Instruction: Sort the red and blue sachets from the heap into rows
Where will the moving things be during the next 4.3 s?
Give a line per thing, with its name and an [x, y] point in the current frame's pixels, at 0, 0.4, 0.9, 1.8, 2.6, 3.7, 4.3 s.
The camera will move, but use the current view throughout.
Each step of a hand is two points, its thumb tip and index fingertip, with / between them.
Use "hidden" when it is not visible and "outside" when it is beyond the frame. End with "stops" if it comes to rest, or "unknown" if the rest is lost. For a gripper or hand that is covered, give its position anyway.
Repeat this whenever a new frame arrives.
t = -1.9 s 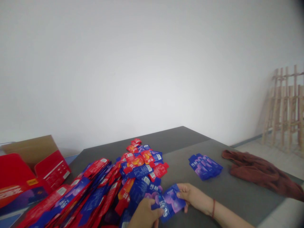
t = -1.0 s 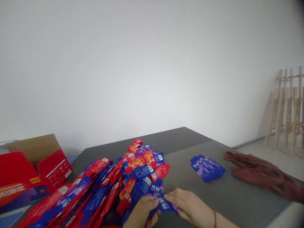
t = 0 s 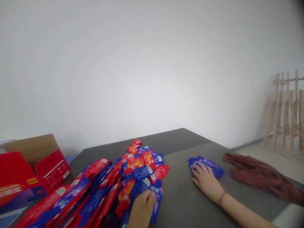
blue sachet: [155, 199] [155, 199] [157, 199] [166, 218] [167, 211] [166, 207] [170, 200]
left hand: [153, 193]/[153, 206] [153, 196]/[154, 203] [156, 213]/[155, 192] [153, 215]/[161, 205] [165, 214]/[163, 213] [162, 209]/[162, 193] [154, 203]/[159, 205]
right hand: [195, 177]/[191, 171] [201, 176]/[193, 171] [170, 199]/[164, 186] [170, 212]/[166, 200] [166, 195]/[169, 202] [173, 211]/[162, 200] [178, 203]/[169, 198]

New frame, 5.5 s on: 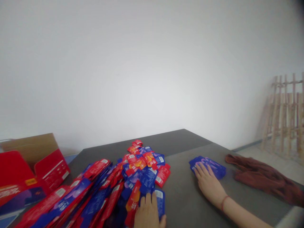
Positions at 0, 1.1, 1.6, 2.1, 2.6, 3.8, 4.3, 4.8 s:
blue sachet: [158, 204] [172, 202] [173, 200] [174, 194] [172, 197] [196, 171] [199, 168] hidden
left hand: [159, 218]/[154, 194] [162, 197]/[160, 208] [166, 202]/[162, 206] [161, 192]/[162, 200] [165, 196]/[163, 210] [201, 186]/[195, 173] [212, 183]/[200, 169] [211, 187]/[196, 167]
right hand: [198, 180]/[192, 172] [172, 190]/[173, 197] [171, 185]/[174, 194] [174, 183]/[169, 179] [170, 217]/[160, 195] unknown

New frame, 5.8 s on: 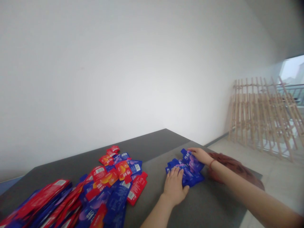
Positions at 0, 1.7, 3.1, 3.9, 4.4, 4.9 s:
bunch of blue sachets: [188, 169] [182, 173] stops
red sachet: [137, 188] [137, 188] [136, 201] [142, 194] [137, 195] [137, 199]
left hand: [189, 187]/[184, 170] [190, 190]/[181, 171] [114, 210]/[123, 198] [130, 208]/[136, 188] [134, 183]/[136, 182] [130, 185]/[134, 185]
right hand: [192, 153]/[186, 151] [183, 168]/[181, 163] [145, 211]/[133, 191] [146, 185]/[144, 185] [142, 193]/[140, 189] [142, 200]/[139, 199]

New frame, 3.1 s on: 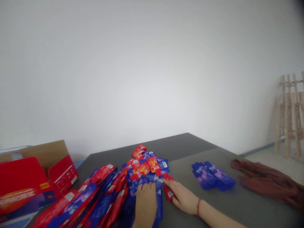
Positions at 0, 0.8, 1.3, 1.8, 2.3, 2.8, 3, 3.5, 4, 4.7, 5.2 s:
red sachet: [168, 188] [174, 183] [171, 181] [171, 182] [170, 173] [185, 155] [184, 155] [188, 155] stops
red sachet: [153, 165] [153, 165] [153, 165] [153, 165] [153, 165] [153, 165] [153, 165] [154, 164] [155, 169] [168, 188] [194, 204]
left hand: [151, 191]/[156, 185] [163, 193]/[166, 180] [165, 174]/[165, 174] [161, 175]/[164, 176] [162, 178]/[163, 178] [169, 183]/[167, 180] [168, 182]/[167, 180] [170, 183]/[169, 179] [155, 175]/[156, 174] [173, 194]/[170, 199] outside/[190, 222]
right hand: [175, 199]/[164, 181] [175, 178]/[172, 178] [173, 183]/[169, 180] [173, 189]/[169, 189] [175, 182]/[167, 172] [183, 159]/[183, 156] [181, 160]/[183, 155] [153, 171]/[155, 164] [162, 171]/[158, 170] [165, 172]/[163, 179] [179, 197]/[181, 197]

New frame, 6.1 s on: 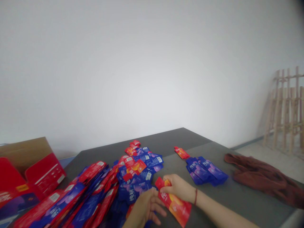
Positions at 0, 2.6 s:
red sachet: [174, 201] [182, 153]
left hand: [160, 190]/[163, 198] [172, 207]/[174, 202]
right hand: [160, 190]/[165, 190] [136, 171]/[137, 167]

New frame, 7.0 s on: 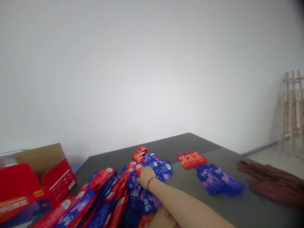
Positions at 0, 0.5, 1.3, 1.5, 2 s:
red sachet: [141, 172] [160, 189] [172, 192] [174, 193] [179, 208]
left hand: [181, 208]/[184, 218] [161, 192]/[159, 185] [180, 197]/[180, 201] [182, 200]/[183, 208] [187, 206]/[189, 215]
right hand: [137, 180]/[142, 172] [160, 189]/[159, 189] [168, 178]/[167, 184] [167, 177]/[171, 183] [165, 183]/[172, 190]

